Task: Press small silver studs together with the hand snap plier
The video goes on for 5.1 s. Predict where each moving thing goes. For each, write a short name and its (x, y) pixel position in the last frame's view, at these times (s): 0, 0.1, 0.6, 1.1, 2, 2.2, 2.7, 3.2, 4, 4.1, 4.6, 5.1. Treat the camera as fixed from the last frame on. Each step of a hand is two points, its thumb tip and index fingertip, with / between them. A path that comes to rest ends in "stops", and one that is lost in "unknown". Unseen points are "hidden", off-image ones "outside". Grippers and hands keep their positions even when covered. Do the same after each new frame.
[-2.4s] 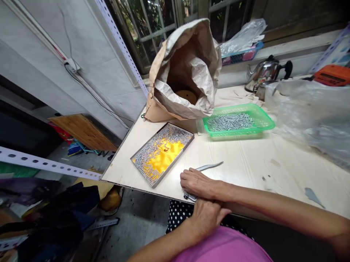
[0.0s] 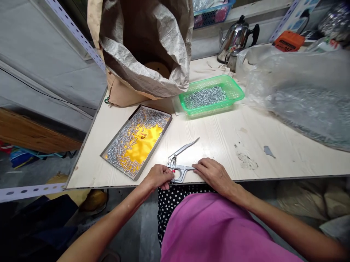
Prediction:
left hand: (175, 175)/(174, 178) (175, 177)/(173, 179) (174, 175)/(173, 177) (176, 177)/(173, 179) (178, 177)/(173, 180) (179, 177)/(173, 180) (177, 173)/(175, 172) (196, 170)/(195, 153) (194, 156)/(191, 157) (195, 159)/(192, 152) (213, 186)/(207, 169) (212, 188)/(202, 176)
right hand: (196, 170)/(194, 168) (196, 170)/(194, 169) (195, 168)/(193, 166) (195, 170)/(194, 169) (196, 176)/(184, 147) (194, 172)/(185, 147) (194, 170)/(185, 152) (201, 171)/(197, 158) (195, 154)/(197, 153) (196, 157)/(195, 149) (189, 143)/(192, 143) (164, 177)/(167, 176)

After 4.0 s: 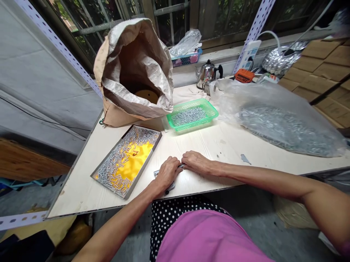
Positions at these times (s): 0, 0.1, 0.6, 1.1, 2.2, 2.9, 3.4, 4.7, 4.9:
left hand: (182, 168)/(180, 169) (183, 171)/(180, 165) (200, 196)/(194, 180) (200, 199)/(192, 189) (134, 148)/(136, 150) (166, 183)/(161, 188) (168, 186)/(160, 193) (164, 188)/(162, 192) (163, 189)/(162, 193)
right hand: (183, 166)/(185, 165) (184, 169)/(183, 162) (177, 157)/(180, 157) (154, 192)/(157, 190) (180, 181)/(176, 180) (179, 181)/(176, 178) (182, 180)/(178, 181) (181, 180)/(181, 183) (181, 180)/(181, 183)

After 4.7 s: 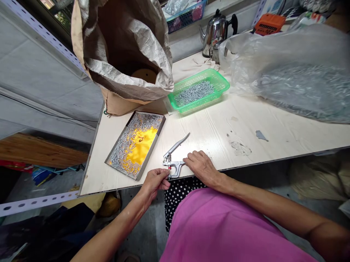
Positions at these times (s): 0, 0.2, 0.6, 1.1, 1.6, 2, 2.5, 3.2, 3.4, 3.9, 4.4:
silver hand snap plier: (174, 159) (175, 159) (174, 160) (174, 160) (175, 161) (179, 159) (178, 158) (175, 159) (176, 158) (175, 161) (179, 153)
left hand: (171, 170)/(170, 174) (170, 171)/(170, 174) (174, 170)/(169, 174) (175, 169)/(168, 175) (170, 169)/(168, 174) (188, 166)/(190, 148) (190, 157)/(187, 154) (199, 169)/(195, 154) (205, 176)/(199, 161) (208, 181)/(198, 165) (206, 166)/(206, 155)
right hand: (188, 162)/(187, 165) (187, 162)/(187, 164) (188, 164)/(187, 164) (188, 164)/(180, 143) (189, 163)/(180, 148) (194, 167)/(186, 146) (193, 153)/(195, 152) (190, 147)/(188, 143) (186, 139)/(188, 139) (167, 172)/(170, 171) (166, 117)/(166, 119)

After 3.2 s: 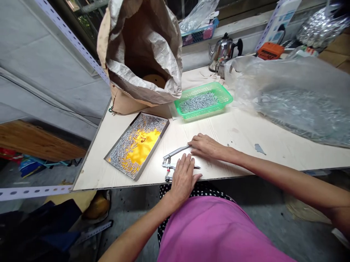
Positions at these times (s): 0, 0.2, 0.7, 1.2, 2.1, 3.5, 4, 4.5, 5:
silver hand snap plier: (175, 162) (176, 161) (175, 164) (180, 157) (181, 156) (181, 155) (181, 161) (181, 162) (184, 159)
left hand: (198, 175)/(196, 159) (204, 182)/(199, 167) (207, 187)/(197, 171) (206, 172)/(206, 161) (144, 135)/(145, 139) (180, 167)/(173, 170) (183, 174)/(176, 178) (179, 174)/(174, 180) (191, 167)/(192, 148)
right hand: (191, 152)/(190, 147) (188, 144)/(189, 144) (166, 174)/(169, 173) (173, 120)/(172, 122) (192, 159)/(189, 160) (194, 159)/(193, 162) (194, 169)/(184, 146) (193, 167)/(190, 153) (199, 169)/(192, 151)

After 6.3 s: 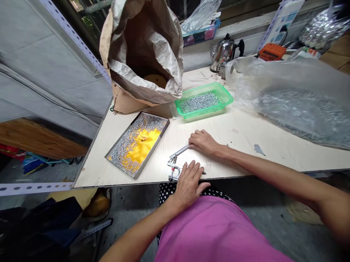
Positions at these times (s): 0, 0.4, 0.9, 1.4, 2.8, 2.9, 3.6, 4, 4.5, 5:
left hand: (209, 184)/(205, 169) (211, 189)/(204, 172) (162, 151)/(165, 150) (147, 131)/(147, 135) (179, 169)/(172, 175) (179, 170)/(172, 175) (177, 173)/(167, 177) (179, 174)/(170, 177) (179, 173)/(170, 177) (187, 170)/(186, 160)
right hand: (190, 147)/(192, 147) (170, 173)/(173, 172) (178, 107)/(177, 110) (187, 161)/(186, 160) (195, 167)/(192, 170) (195, 167)/(192, 170) (195, 168)/(193, 172) (191, 171)/(190, 168) (193, 168)/(187, 146) (193, 168)/(188, 152)

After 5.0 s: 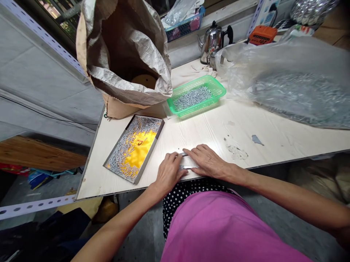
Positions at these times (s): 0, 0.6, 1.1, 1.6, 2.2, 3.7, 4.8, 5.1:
left hand: (186, 170)/(184, 159) (191, 161)/(187, 156) (191, 163)/(187, 150) (208, 180)/(202, 165) (192, 170)/(200, 164) (169, 165)/(167, 168) (171, 169)/(165, 176) (173, 175)/(167, 179)
right hand: (191, 167)/(184, 151) (194, 157)/(194, 156) (192, 161)/(188, 148) (177, 149)/(177, 149) (160, 155)/(164, 156) (192, 163)/(189, 166) stops

